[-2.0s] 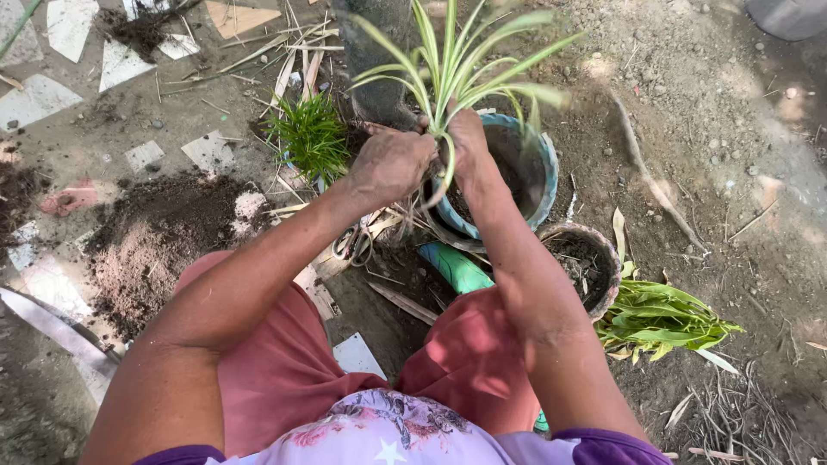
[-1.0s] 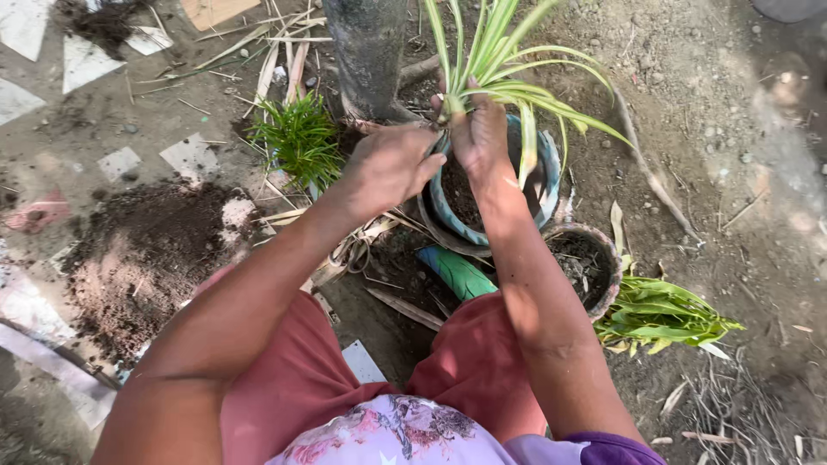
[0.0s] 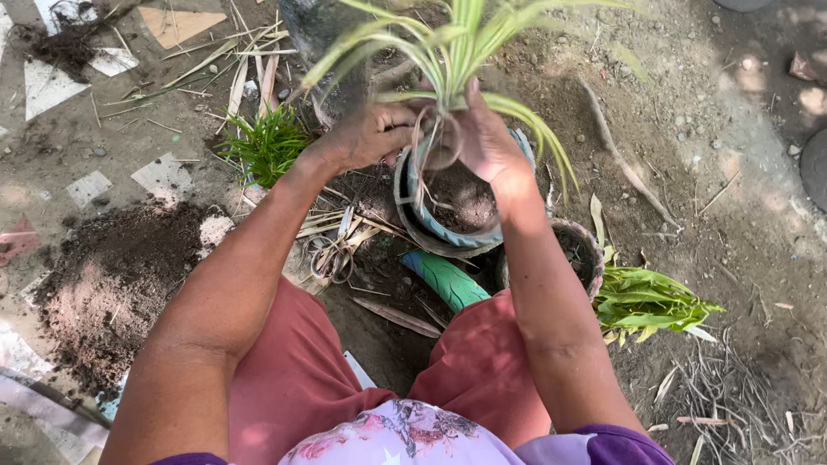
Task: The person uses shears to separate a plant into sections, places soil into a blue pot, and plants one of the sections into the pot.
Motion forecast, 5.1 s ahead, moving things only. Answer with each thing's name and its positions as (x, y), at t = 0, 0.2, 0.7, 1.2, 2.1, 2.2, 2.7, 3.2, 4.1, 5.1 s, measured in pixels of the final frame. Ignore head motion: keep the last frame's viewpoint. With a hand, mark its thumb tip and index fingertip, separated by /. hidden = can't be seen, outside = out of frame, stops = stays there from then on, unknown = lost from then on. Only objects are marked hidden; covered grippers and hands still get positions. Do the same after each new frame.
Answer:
striped spider plant: (452, 71) (445, 78) (438, 63) (457, 65) (482, 80) (480, 82) (553, 92) (490, 127) (485, 169) (507, 150)
left hand: (419, 136)/(421, 137) (411, 144)/(413, 144) (421, 139)/(396, 98) (444, 138)/(424, 144) (435, 161)/(416, 140) (442, 159)/(428, 146) (438, 214)/(424, 209) (463, 176)/(444, 136) (505, 203)/(516, 162) (521, 165)/(509, 130)
right hand: (476, 95)/(432, 98) (444, 88)/(416, 89) (414, 90)/(425, 56) (455, 64)/(439, 66) (463, 72)/(449, 70) (457, 79)/(444, 79) (540, 79)/(531, 79) (478, 156)/(490, 96) (495, 171)/(491, 131) (483, 182)/(513, 119)

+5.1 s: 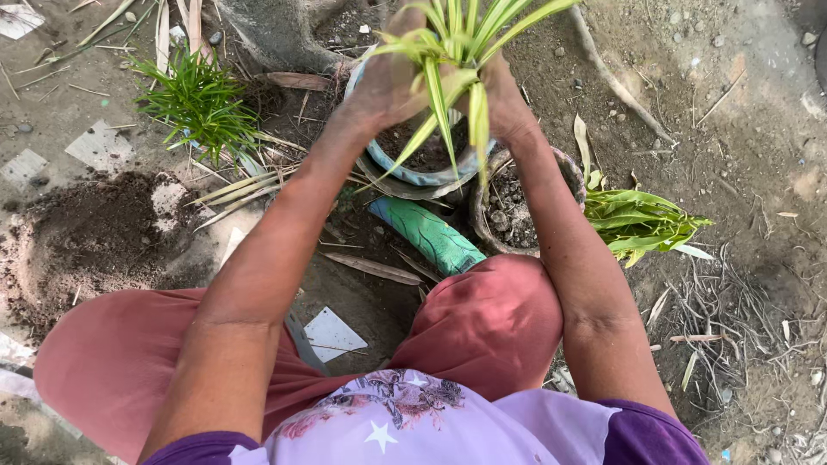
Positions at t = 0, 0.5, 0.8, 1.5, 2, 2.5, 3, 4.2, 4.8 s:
striped spider plant: (455, 58) (455, 72) (448, 67) (433, 79) (441, 87) (425, 89) (430, 99) (459, 93) (454, 93)
left hand: (468, 73)/(450, 31) (453, 92)/(435, 51) (450, 90)/(437, 61) (431, 92)/(425, 66) (436, 103)/(430, 69) (417, 94)/(418, 70) (421, 99)/(422, 75) (448, 103)/(442, 91) (414, 106)/(418, 99)
right hand: (433, 102)/(462, 20) (441, 101)/(439, 73) (444, 104)/(440, 81) (431, 94)/(423, 83) (438, 105)/(434, 92) (424, 113)/(419, 102) (424, 115)/(419, 105) (449, 97)/(436, 97) (442, 111)/(431, 99)

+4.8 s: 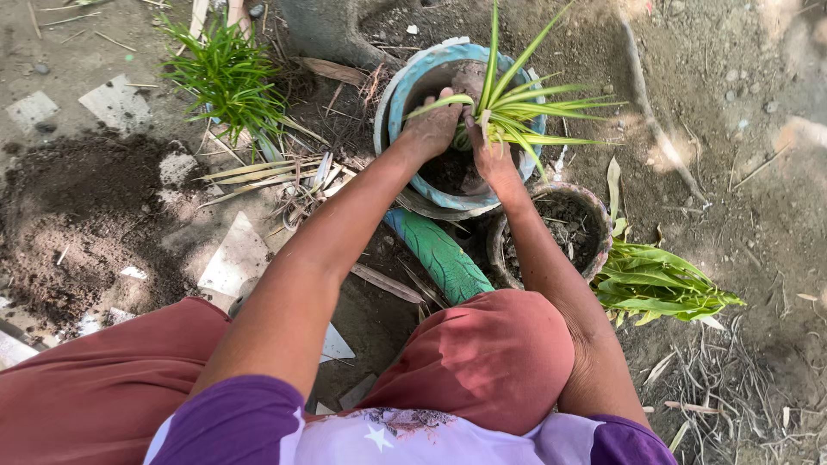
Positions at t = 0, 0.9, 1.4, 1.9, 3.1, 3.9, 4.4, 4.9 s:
striped spider plant: (494, 111) (500, 112) (500, 115) (507, 115) (504, 116) (504, 113) (504, 110) (512, 106)
left hand: (449, 117)/(455, 111) (484, 180)/(485, 173) (466, 187)/(465, 186) (173, 110)/(168, 122) (110, 195)/(65, 179) outside/(12, 209) (30, 195)/(19, 196) (42, 202)/(48, 200)
right hand: (478, 129)/(469, 113) (473, 121)/(465, 112) (472, 119)/(463, 116) (478, 124)/(477, 115) (489, 109)/(489, 104) (481, 110)/(481, 106) (482, 108)/(483, 106) (478, 136)/(476, 94)

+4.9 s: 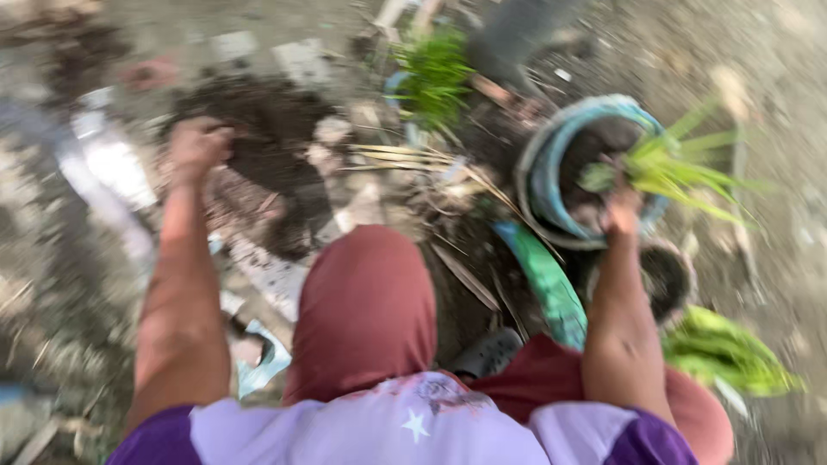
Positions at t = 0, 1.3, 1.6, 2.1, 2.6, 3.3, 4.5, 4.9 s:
striped spider plant: (646, 168) (622, 174) (628, 180) (607, 190) stops
handful of dark soil: hidden hidden hidden hidden (243, 154) (246, 160) (693, 175) (664, 172)
left hand: (228, 131)/(230, 130) (342, 106)/(342, 101) (334, 104)/(333, 99) (223, 114)/(229, 108) (210, 143)/(210, 132) (199, 147)/(224, 143) (698, 128)/(704, 136) (669, 128)/(675, 137)
right hand: (601, 184)/(614, 149) (601, 175)/(597, 176) (634, 200)/(625, 209) (340, 196)/(332, 192) (268, 135)/(259, 127) (277, 135)/(253, 141) (748, 170)/(718, 155) (700, 162)/(693, 158)

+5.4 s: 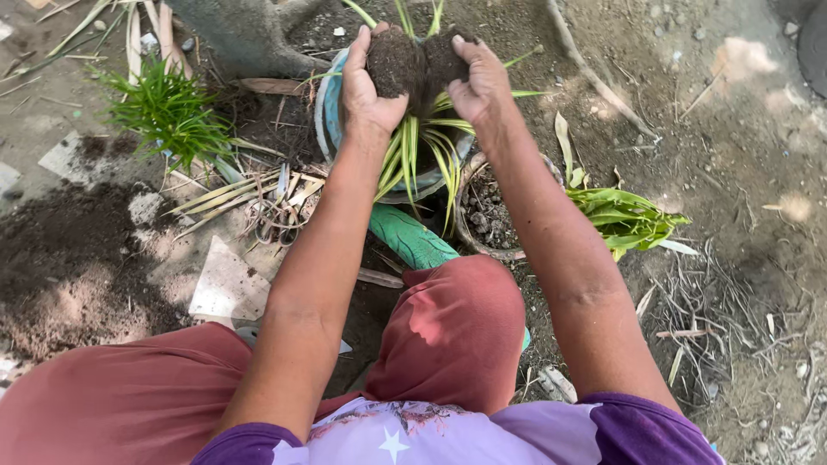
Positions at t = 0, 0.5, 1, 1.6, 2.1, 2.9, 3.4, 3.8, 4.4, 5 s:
striped spider plant: (416, 132) (416, 132) (391, 115) (406, 119) (397, 121) (395, 121) (396, 122) (412, 106) (400, 107) (394, 117)
left hand: (361, 30)/(380, 29) (361, 64)/(361, 67) (373, 96)/(374, 95) (391, 127)/(383, 109) (385, 131)/(383, 126) (404, 163)/(379, 149) (387, 123)/(383, 129) (368, 131)/(369, 133) (398, 125)/(390, 111) (393, 124)/(388, 109)
right hand: (456, 38)/(458, 34) (437, 60)/(433, 62) (409, 117)/(394, 87) (440, 67)/(439, 87) (412, 98)/(404, 114) (420, 112)/(410, 114) (400, 102)/(392, 108) (424, 93)/(411, 101) (418, 131)/(403, 105) (404, 112)/(394, 108)

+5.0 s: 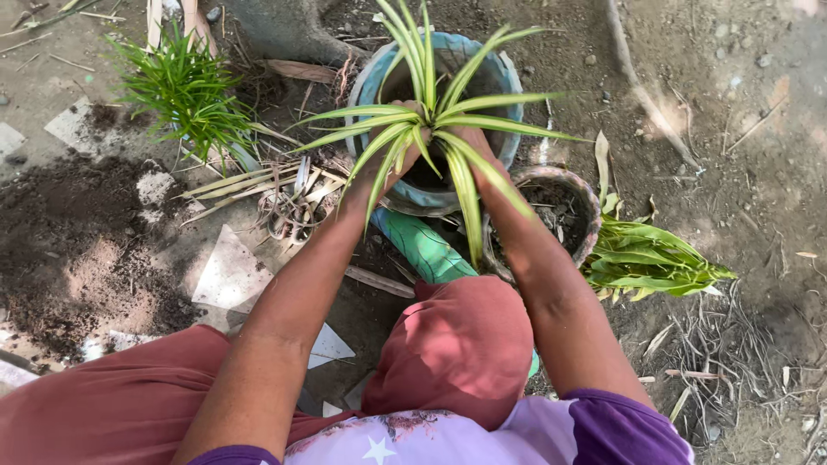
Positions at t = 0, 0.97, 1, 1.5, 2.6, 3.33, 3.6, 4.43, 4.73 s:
striped spider plant: (429, 123) (435, 127) (437, 126) (437, 131) (442, 127) (437, 140) stops
left hand: (428, 133)/(425, 116) (403, 119)/(399, 124) (394, 113)/(389, 123) (392, 108)/(390, 121) (417, 146)/(413, 130) (375, 68)/(380, 45) (231, 139)/(219, 113) (36, 283)/(16, 273) (49, 268)/(50, 254)
right hand: (438, 115)/(427, 108) (456, 108)/(440, 104) (457, 108)/(441, 105) (449, 109)/(436, 105) (447, 117)/(437, 112) unknown

